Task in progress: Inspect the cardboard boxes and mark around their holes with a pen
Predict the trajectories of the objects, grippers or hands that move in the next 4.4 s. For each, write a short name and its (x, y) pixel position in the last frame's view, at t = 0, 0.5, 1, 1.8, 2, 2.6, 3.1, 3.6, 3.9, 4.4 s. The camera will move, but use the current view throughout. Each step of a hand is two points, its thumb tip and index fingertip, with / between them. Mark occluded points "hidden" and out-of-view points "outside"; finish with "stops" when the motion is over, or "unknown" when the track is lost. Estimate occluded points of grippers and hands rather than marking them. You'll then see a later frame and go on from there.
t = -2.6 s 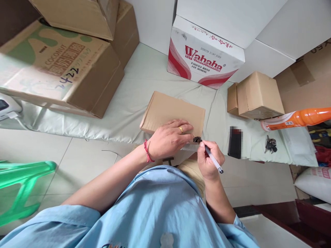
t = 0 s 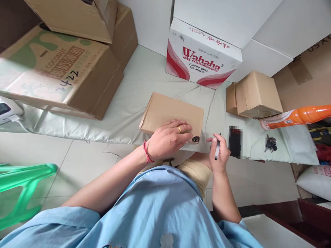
small brown cardboard box: (172, 116) (173, 116) (172, 117) (180, 82) stops
pen with black tip: (218, 147) (207, 133) (204, 132) stops
black smartphone: (235, 143) (235, 143) (235, 143) (235, 143) (235, 143) (234, 140) (231, 142) (204, 124) (200, 122) (223, 134)
right hand: (213, 140)/(212, 135) (212, 138)/(212, 128) (202, 142)/(198, 130) (220, 122)/(228, 115) (231, 140)/(249, 141) (226, 144)/(238, 146) (223, 146)/(234, 144) (189, 133)/(208, 125) (185, 130)/(205, 121) (213, 138)/(228, 135)

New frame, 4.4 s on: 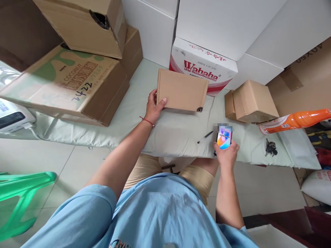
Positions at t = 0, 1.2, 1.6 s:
small brown cardboard box: (182, 91) (188, 117) (222, 103)
left hand: (165, 100)/(159, 89) (167, 111)/(172, 103) (158, 98)/(168, 98)
right hand: (214, 143)/(228, 140) (196, 137)/(208, 123) (236, 125)/(236, 120)

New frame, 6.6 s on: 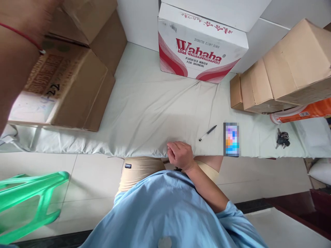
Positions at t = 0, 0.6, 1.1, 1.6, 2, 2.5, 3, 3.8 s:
small brown cardboard box: hidden hidden (163, 124) (175, 123) (168, 124) (161, 125) (170, 129) (178, 144)
right hand: (170, 148)/(167, 147) (186, 139)/(183, 135) (191, 135)/(189, 130) (205, 130)/(198, 129) (194, 139)/(198, 127) (183, 165)/(192, 151) (206, 151)/(207, 139) unknown

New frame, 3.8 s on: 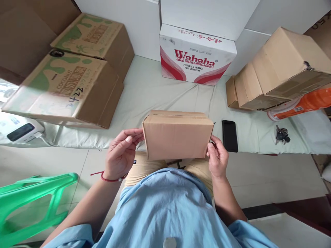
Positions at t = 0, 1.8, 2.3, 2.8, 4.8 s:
small brown cardboard box: (177, 135) (181, 132) (167, 133) (177, 134) (193, 118)
left hand: (131, 137)/(139, 132) (136, 143)/(143, 132) (123, 135)/(134, 124) unknown

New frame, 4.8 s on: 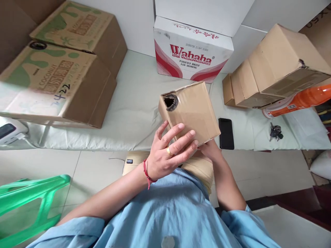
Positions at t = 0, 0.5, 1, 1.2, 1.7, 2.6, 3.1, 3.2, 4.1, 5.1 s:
small brown cardboard box: (190, 116) (193, 122) (193, 120) (192, 121) (188, 116) (190, 113) (191, 114) (190, 113) (191, 114) (162, 111)
pen with black tip: hidden hidden hidden (237, 119) hidden (206, 109) (209, 112) (212, 114) (216, 123) (212, 125)
left hand: (186, 148)/(197, 146) (190, 153)/(201, 154) (188, 152)/(202, 151) (188, 152)/(201, 153) (187, 152)/(201, 150) (188, 151)/(200, 147) (184, 149)/(200, 144) (183, 149)/(200, 143) (187, 148)/(200, 141) (147, 145)/(153, 136)

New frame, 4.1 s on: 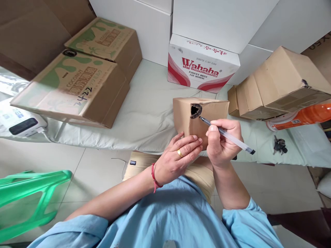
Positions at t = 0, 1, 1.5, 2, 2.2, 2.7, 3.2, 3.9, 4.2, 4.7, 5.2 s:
small brown cardboard box: (198, 122) (172, 118) (155, 104) (163, 96) (162, 101) (200, 88) (235, 104) (214, 103) (210, 108) (211, 108) (187, 99)
pen with black tip: (227, 135) (218, 134) (201, 137) (201, 137) (201, 137) (201, 137) (201, 137) (201, 137) (201, 137) (201, 137) hidden
black smartphone: (232, 142) (232, 142) (229, 140) (228, 141) (230, 142) (236, 129) (228, 111) (242, 137) (223, 142) stops
left hand: (192, 155)/(206, 148) (155, 148)/(162, 140) (155, 140)/(155, 134) (151, 118)/(140, 115) (153, 112)/(151, 113) (194, 104)/(182, 88) (201, 105)/(195, 101) (195, 112)/(189, 113) (192, 118)/(187, 120) (193, 115)/(191, 119) (170, 112)/(161, 113)
right hand: (210, 127)/(211, 124) (215, 134)/(212, 125) (221, 143)/(235, 139) (220, 146)/(233, 145) (221, 147)/(235, 144) (216, 140)/(243, 130) (203, 124)/(235, 109) (224, 141)/(247, 137) (214, 149)/(227, 143) (225, 129)/(232, 123) (193, 123)/(190, 123)

